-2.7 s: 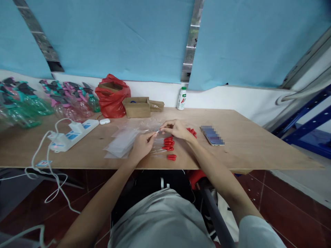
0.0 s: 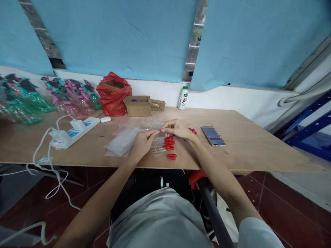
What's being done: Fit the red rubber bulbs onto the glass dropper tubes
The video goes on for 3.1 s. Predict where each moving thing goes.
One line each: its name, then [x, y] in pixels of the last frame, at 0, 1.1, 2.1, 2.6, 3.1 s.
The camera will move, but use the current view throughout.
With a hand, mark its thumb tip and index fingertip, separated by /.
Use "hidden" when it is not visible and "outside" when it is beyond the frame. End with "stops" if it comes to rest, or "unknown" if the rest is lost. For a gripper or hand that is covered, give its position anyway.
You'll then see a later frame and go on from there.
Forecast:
glass dropper tube: [156, 133] [154, 133] [154, 134] [154, 134] [157, 142]
red rubber bulb: [163, 129] [162, 129] [162, 130] [160, 129] [168, 140]
left hand: [158, 133]/[160, 134] [157, 132]/[157, 133] [159, 133]/[159, 136] [157, 132]/[157, 135] [162, 138]/[162, 139]

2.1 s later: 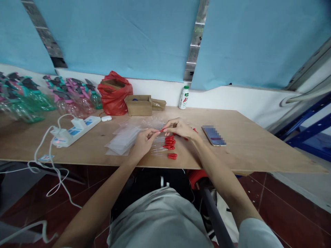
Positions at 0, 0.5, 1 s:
glass dropper tube: [155, 134] [155, 133] [158, 141]
red rubber bulb: [162, 130] [161, 129] [168, 139]

